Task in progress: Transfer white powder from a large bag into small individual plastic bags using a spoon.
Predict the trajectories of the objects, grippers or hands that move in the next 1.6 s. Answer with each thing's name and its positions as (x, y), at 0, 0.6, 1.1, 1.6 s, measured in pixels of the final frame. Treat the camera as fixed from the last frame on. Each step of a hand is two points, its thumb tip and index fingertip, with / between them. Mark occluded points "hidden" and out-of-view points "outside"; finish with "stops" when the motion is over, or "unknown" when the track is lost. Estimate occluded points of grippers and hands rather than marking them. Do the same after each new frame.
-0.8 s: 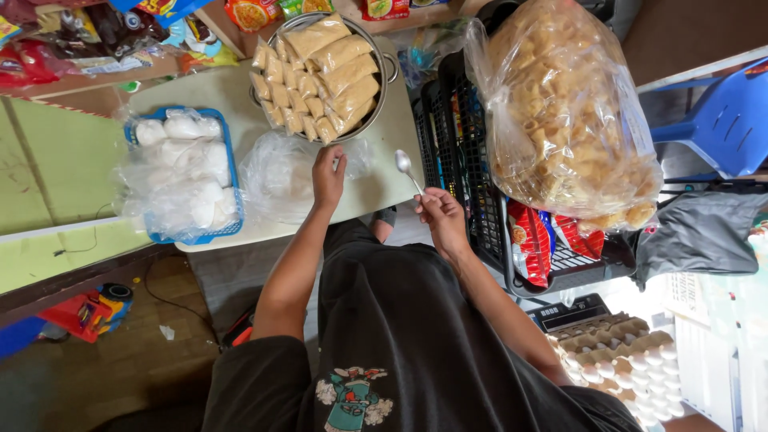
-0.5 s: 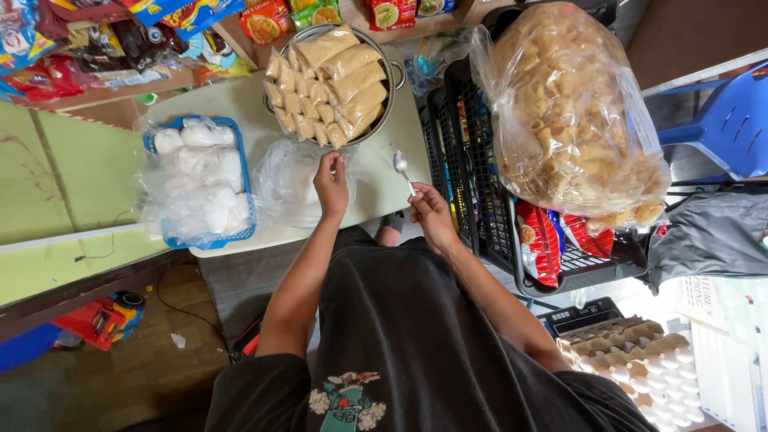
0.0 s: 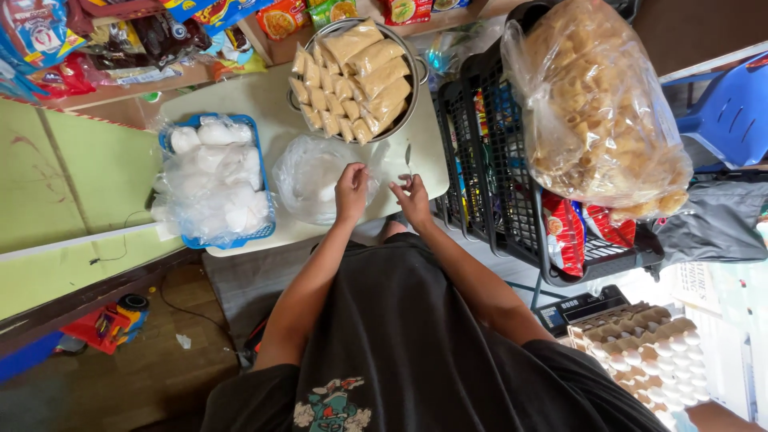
metal spoon: (408, 166) (403, 155) (335, 170) (324, 154)
bunch of small clear plastic bags: (383, 166) (378, 157) (367, 153) (367, 153)
single small clear plastic bag: hidden (274, 182) (292, 186) (294, 182)
left hand: (366, 170)/(366, 169) (263, 169)/(265, 168) (286, 172)/(283, 164) (296, 184)/(276, 165)
right hand: (391, 183)/(406, 187) (385, 168)/(397, 174) (309, 188)/(326, 181) (306, 177)/(323, 184)

